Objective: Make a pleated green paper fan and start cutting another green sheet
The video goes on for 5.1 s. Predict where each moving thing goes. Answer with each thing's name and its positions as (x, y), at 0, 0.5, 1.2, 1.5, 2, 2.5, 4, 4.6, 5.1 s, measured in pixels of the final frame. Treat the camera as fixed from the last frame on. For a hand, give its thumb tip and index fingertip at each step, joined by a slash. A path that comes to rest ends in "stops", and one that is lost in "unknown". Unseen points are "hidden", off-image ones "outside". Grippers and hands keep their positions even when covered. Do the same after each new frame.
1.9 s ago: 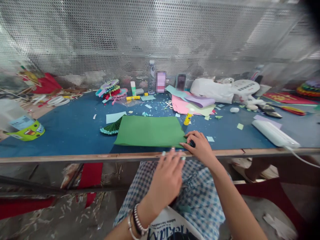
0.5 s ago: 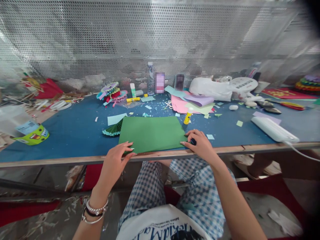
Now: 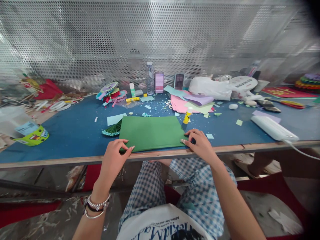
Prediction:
left hand: (132, 148)/(126, 152) (125, 147)/(118, 151) (175, 167)/(183, 156) (185, 160)/(182, 143) (150, 161)/(152, 146) (130, 159)/(133, 147) (174, 160)/(175, 148) (155, 163)/(157, 148) (139, 148)/(132, 151)

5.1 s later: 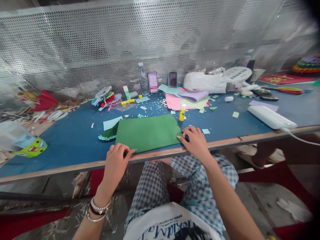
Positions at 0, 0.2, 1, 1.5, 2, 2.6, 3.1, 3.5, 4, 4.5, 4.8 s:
left hand: (135, 150)/(129, 154) (135, 148)/(128, 154) (122, 150)/(119, 146) (117, 151)/(119, 146) (117, 152)/(119, 146) (116, 152)/(119, 146) (116, 152)/(118, 146) (118, 153)/(118, 147) (128, 156)/(128, 153) (127, 149)/(126, 148) (127, 148)/(125, 147)
right hand: (179, 136)/(185, 140) (180, 137)/(185, 139) (180, 136)/(185, 140) (181, 134)/(185, 130) (129, 176)/(125, 159) (153, 165)/(147, 152) (176, 157)/(170, 146) (185, 149)/(180, 142) (183, 141)/(179, 140) (178, 134)/(180, 136) (177, 134)/(180, 136)

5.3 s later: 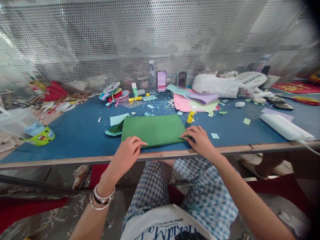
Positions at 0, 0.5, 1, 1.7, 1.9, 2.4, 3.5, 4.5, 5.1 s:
left hand: (141, 146)/(148, 145) (156, 146)/(156, 148) (156, 144)/(154, 146) (132, 143)/(126, 137) (128, 144)/(121, 136) (167, 156)/(165, 142) (137, 145)/(136, 146) (140, 139)/(138, 136) (158, 152)/(157, 141)
right hand: (186, 137)/(182, 137) (174, 145)/(168, 145) (173, 141)/(174, 142) (171, 141)/(179, 140) (174, 139)/(179, 140) (175, 140)/(178, 140) (178, 141)/(174, 142) (176, 138)/(180, 137) (175, 138)/(180, 138)

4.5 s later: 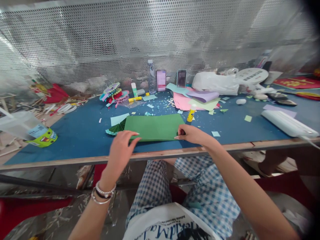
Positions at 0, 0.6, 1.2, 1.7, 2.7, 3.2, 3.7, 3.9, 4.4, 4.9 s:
left hand: (140, 138)/(138, 135) (159, 151)/(158, 140) (135, 152)/(138, 143) (134, 151)/(138, 143) (139, 138)/(134, 138) (147, 138)/(148, 136) (172, 148)/(165, 136) (146, 149)/(144, 139) (139, 145)/(136, 142) (137, 136)/(136, 139)
right hand: (176, 137)/(180, 136) (176, 137)/(180, 136) (145, 151)/(141, 141) (178, 147)/(174, 137) (181, 133)/(183, 135) (181, 136)/(185, 134) (180, 135)/(186, 135) (180, 135)/(186, 134) (179, 138)/(176, 137) (180, 133)/(177, 135)

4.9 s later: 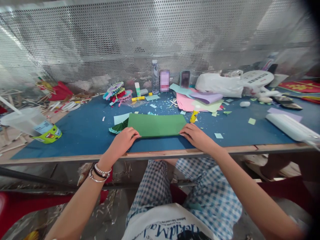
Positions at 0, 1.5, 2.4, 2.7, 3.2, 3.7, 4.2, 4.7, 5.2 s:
left hand: (140, 135)/(139, 138) (165, 146)/(159, 135) (138, 148)/(139, 138) (138, 146)/(139, 139) (135, 146)/(138, 139) (130, 145)/(133, 138) (117, 148)/(125, 148) (151, 142)/(156, 148) (164, 130)/(165, 138)
right hand: (183, 133)/(179, 135) (181, 134)/(184, 134) (140, 152)/(137, 140) (161, 147)/(157, 137) (186, 143)/(181, 134) (191, 132)/(184, 127) (185, 134)/(182, 133) (187, 128)/(183, 127) (174, 129)/(172, 128)

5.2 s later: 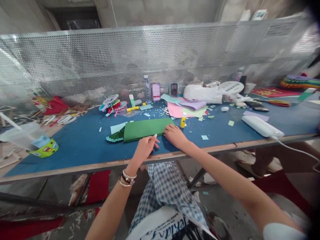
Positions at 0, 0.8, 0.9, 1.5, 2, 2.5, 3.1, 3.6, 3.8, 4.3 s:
green paper sheet: (147, 129) (139, 104) (138, 104) (137, 100) (141, 99) (137, 97) (123, 92) (114, 95) (115, 91) (123, 83)
small white-handled scissors: (166, 112) (166, 112) (166, 112) (162, 118) (163, 118) (164, 119) (162, 121) (153, 123) (152, 124) (149, 122)
left hand: (157, 136)/(158, 143) (134, 112)/(136, 115) (133, 113)/(135, 115) (133, 113)/(132, 112) (132, 112)/(135, 115) (131, 111)/(133, 118) (132, 112)/(131, 110) (125, 112)/(129, 114) (127, 111)/(130, 114) (136, 111)/(136, 113)
right hand: (166, 135)/(165, 134) (161, 115)/(162, 110) (161, 117)/(163, 115) (161, 119)/(162, 117) (166, 120)/(166, 119) (167, 121)/(166, 118) (167, 120)/(165, 119) (151, 125)/(153, 126) (148, 127)/(151, 130) (148, 126)/(149, 130)

